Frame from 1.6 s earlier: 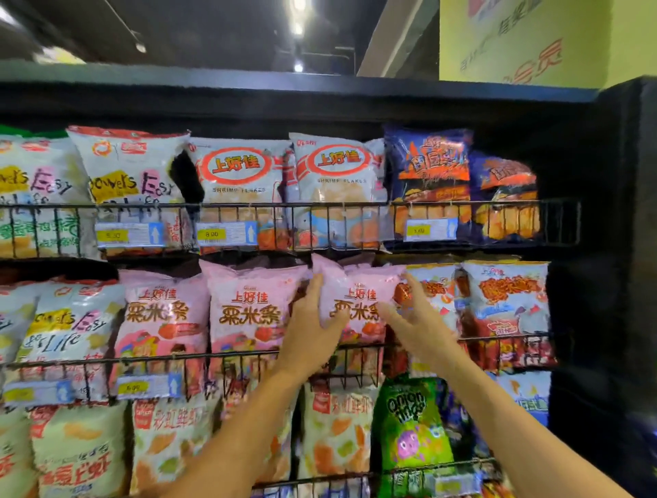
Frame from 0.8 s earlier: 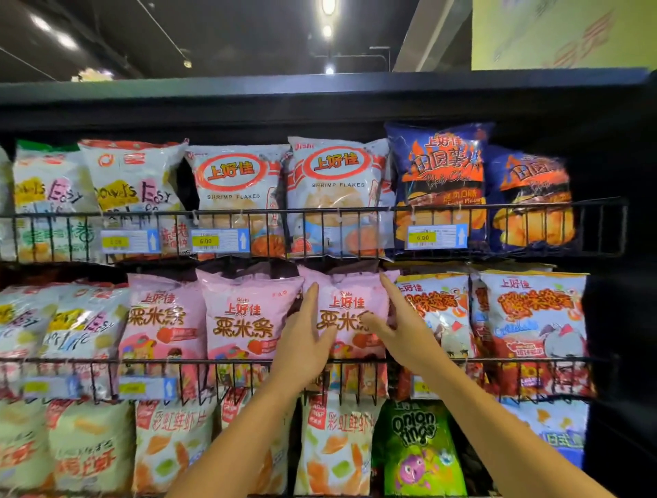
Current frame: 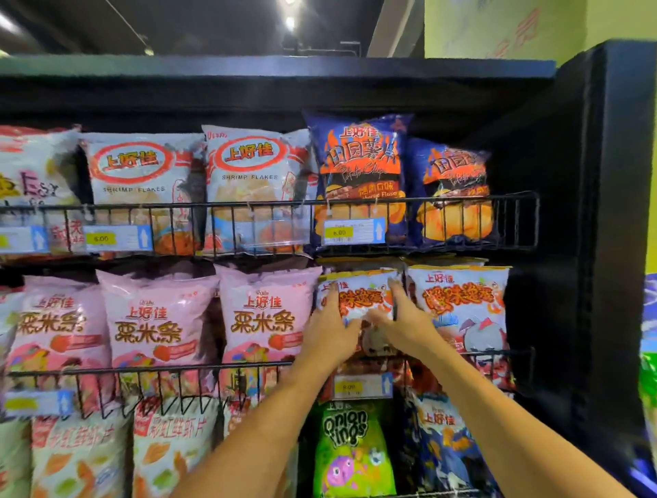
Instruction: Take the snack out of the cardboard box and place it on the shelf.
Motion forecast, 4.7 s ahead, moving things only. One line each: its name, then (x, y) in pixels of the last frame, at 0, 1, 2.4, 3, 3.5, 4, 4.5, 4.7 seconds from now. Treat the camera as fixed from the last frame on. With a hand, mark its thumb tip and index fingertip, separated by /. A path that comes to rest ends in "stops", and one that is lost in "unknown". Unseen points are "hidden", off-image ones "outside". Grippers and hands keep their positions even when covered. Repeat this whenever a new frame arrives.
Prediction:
left hand: (358, 316)/(331, 280) (242, 341)/(231, 304) outside outside outside outside outside outside
right hand: (368, 307)/(391, 274) (308, 339)/(319, 310) (10, 336)/(54, 305) outside outside outside outside outside

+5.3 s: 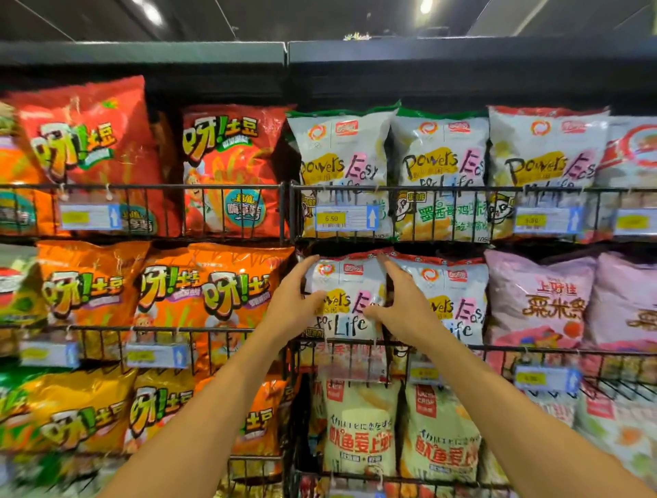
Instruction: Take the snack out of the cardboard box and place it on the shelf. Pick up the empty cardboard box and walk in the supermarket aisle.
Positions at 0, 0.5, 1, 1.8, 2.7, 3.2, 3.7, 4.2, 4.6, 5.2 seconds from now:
left hand: (324, 289)/(317, 253) (325, 296)/(313, 257) (336, 291)/(314, 253) (545, 151)/(534, 116) (319, 147)/(288, 112) (332, 156)/(321, 121) (320, 178)/(305, 144) (435, 441)/(409, 394) outside outside
right hand: (362, 307)/(381, 252) (363, 311)/(375, 258) (374, 308)/(390, 261) (601, 136)/(617, 108) (382, 138)/(406, 89) (368, 157)/(385, 99) (425, 182)/(436, 136) (636, 472)/(624, 437) outside outside

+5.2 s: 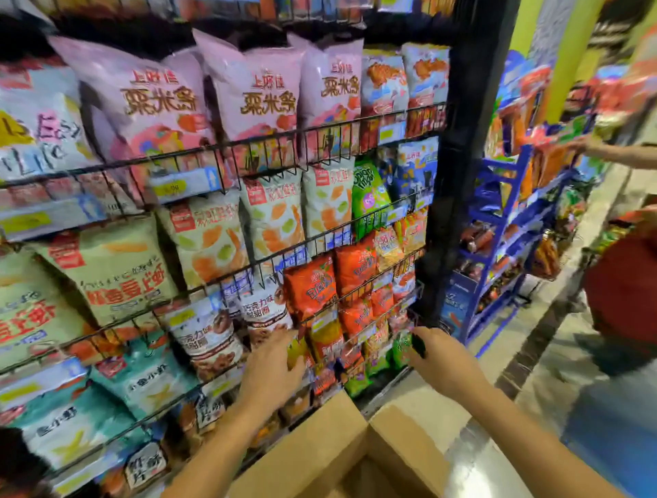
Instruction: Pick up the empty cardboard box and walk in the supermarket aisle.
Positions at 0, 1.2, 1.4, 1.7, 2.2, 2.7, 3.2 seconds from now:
open cardboard box: (354, 467) (354, 467) (354, 467) (327, 470) (348, 492) (349, 496) outside
left hand: (303, 354)/(297, 328) (285, 456)/(291, 441) (292, 472)/(289, 464) (312, 475)/(309, 450) (330, 486)/(324, 464) (327, 492)/(334, 471) (334, 494)/(334, 475)
right hand: (407, 350)/(410, 328) outside outside outside outside outside outside

